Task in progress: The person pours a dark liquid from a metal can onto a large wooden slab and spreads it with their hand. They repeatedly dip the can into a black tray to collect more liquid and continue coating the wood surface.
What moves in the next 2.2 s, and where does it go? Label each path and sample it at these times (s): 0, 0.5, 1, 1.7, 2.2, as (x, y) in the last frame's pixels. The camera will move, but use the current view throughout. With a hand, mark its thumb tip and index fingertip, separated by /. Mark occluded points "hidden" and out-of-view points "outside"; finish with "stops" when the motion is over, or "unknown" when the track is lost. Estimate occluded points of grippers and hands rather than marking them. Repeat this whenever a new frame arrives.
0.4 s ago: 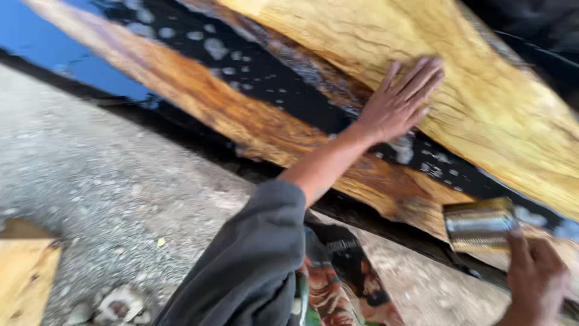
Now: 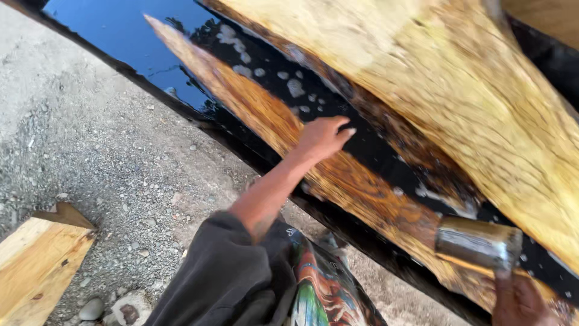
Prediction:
ribbed metal can: (478, 245) (161, 36) (124, 35) outside (360, 47)
left hand: (352, 133)/(347, 117) (201, 97)/(195, 103) (210, 111)/(209, 111) (204, 105)/(198, 105) (288, 70)/(297, 33)
right hand: (502, 274)/(495, 277) (175, 42)/(187, 39) (110, 23)/(113, 17) outside (362, 29)/(384, 28)

